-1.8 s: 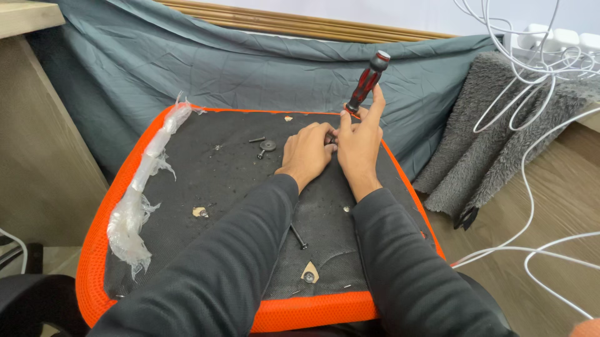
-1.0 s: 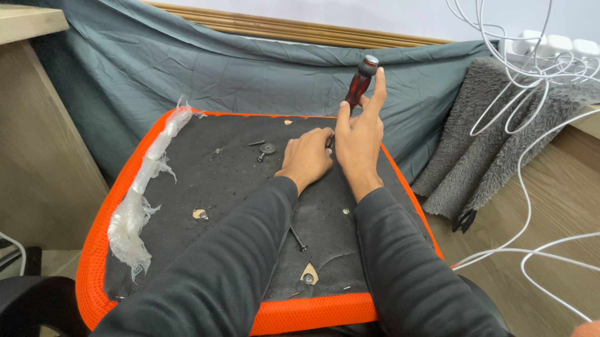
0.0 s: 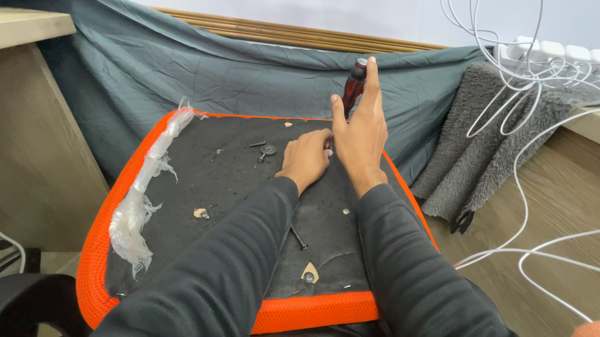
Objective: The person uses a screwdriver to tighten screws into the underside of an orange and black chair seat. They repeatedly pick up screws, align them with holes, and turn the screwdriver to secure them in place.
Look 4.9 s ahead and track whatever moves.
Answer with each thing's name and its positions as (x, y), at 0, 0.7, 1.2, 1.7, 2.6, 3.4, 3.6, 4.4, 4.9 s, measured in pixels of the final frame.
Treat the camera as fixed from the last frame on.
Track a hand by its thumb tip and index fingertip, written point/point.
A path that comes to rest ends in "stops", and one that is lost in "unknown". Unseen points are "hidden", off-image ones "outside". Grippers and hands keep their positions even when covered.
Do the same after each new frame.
right hand: (337, 99)/(377, 58) (347, 102)/(382, 60) (340, 112)/(373, 75) (338, 121)/(366, 86) (328, 124)/(343, 110) (329, 125)/(338, 122) stops

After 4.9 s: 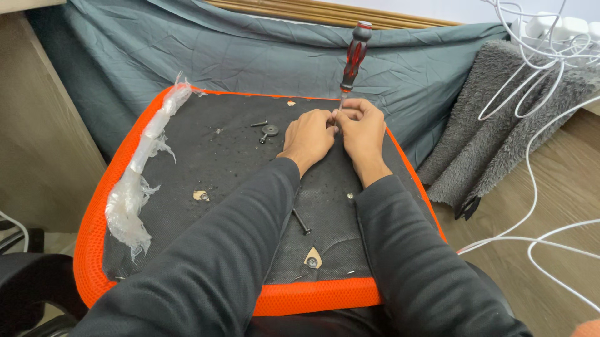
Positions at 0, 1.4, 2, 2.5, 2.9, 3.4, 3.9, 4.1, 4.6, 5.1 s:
right hand: (335, 111)/(342, 104) (334, 111)/(341, 105) (335, 111)/(342, 107) (336, 111)/(342, 106) (338, 110)/(342, 101) (338, 110)/(345, 97) (337, 110)/(348, 91) (340, 111)/(354, 94) (336, 107)/(353, 92) (345, 105)/(379, 66)

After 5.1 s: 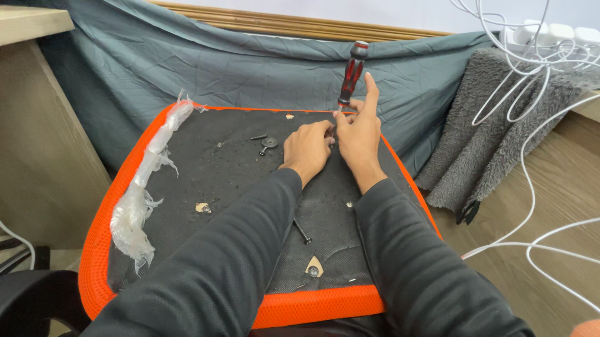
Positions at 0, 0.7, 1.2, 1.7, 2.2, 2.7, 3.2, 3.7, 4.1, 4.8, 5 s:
red and black screwdriver: (347, 90) (345, 87) (347, 89) (349, 89) (349, 82) (352, 85) (347, 109) (350, 121) (345, 123) stops
round dark metal washer: (270, 142) (270, 142) (270, 142) (270, 142) (270, 142) hidden hidden hidden (261, 138) (253, 138) (268, 138)
left hand: (330, 140)/(329, 135) (336, 146)/(330, 142) (332, 143)/(328, 142) (332, 144)/(329, 140) (322, 150)/(323, 140) (308, 152)/(296, 131) (301, 144)/(293, 131) (271, 141)/(265, 131) (260, 145)/(265, 134) (247, 140)/(252, 133) (262, 142)/(269, 129)
right hand: (339, 115)/(370, 77) (343, 99)/(369, 50) (337, 98)/(374, 42) (335, 90)/(369, 41) (336, 82)/(361, 41) (342, 86)/(377, 37) (320, 98)/(323, 112) (328, 101)/(326, 122) (325, 104)/(322, 128) stops

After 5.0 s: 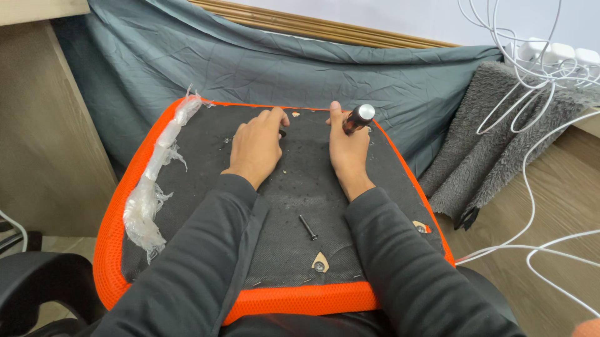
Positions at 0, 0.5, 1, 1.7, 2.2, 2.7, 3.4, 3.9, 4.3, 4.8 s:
red and black screwdriver: (352, 123) (372, 118) (376, 122) (376, 127) (372, 119) (363, 117) (304, 132) (302, 141) (302, 140) (320, 128)
round dark metal washer: (281, 134) (287, 137) (283, 141) (277, 139) (275, 146) (294, 154) (299, 150) stops
left hand: (275, 138)/(282, 125) (287, 138)/(290, 134) (283, 147)/(288, 130) (275, 145)/(273, 128) (290, 150)/(282, 136) (297, 161)/(291, 144) (263, 140)/(245, 131) (275, 126)/(273, 123) (277, 156)/(260, 135) (281, 130)/(281, 126)
right hand: (334, 104)/(332, 124) (355, 97)/(351, 107) (349, 114)/(365, 108) (344, 114)/(353, 111) (347, 105)/(347, 110) (335, 108)/(331, 114) (297, 143)/(301, 143) (292, 151)/(303, 148) (291, 152)/(306, 145) (303, 138)/(322, 130)

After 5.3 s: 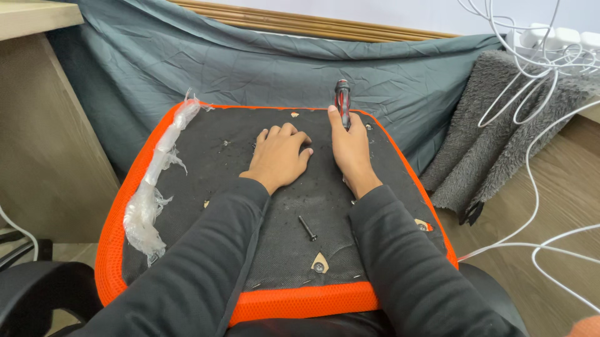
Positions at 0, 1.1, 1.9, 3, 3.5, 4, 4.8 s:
red and black screwdriver: (344, 112) (375, 93) (358, 98) (355, 115) (355, 117) (344, 104) (343, 112)
left hand: (310, 152)/(307, 142) (313, 151)/(318, 140) (303, 141)/(308, 130) (299, 125)/(286, 113) (298, 126)/(285, 112) (297, 128)/(286, 120) (285, 135)/(279, 129)
right hand: (333, 107)/(332, 123) (363, 93)/(349, 96) (347, 92)/(361, 85) (342, 108)/(339, 113) (343, 109)/(339, 117) (332, 100)/(330, 107) (327, 112)/(334, 108)

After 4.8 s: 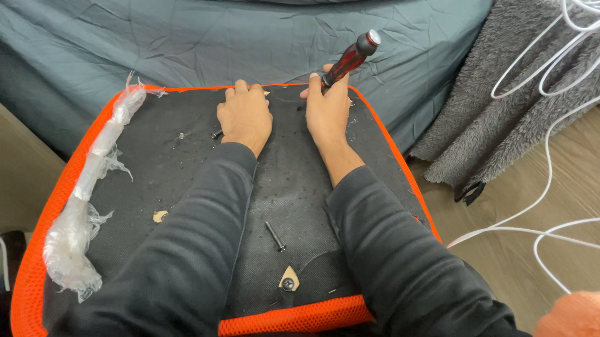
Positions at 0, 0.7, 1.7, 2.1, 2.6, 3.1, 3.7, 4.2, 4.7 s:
round dark metal washer: hidden hidden (221, 85) (259, 95) stops
short black screw: (217, 135) hidden hidden hidden hidden hidden hidden (234, 124) (239, 108)
left hand: (264, 106)/(256, 97) (260, 105)/(255, 104) (214, 86)/(213, 90) (258, 98)/(257, 98) (264, 95)/(258, 82) (263, 97)/(258, 85) (261, 85)/(251, 72) (225, 130)/(223, 114) (240, 103)/(242, 106)

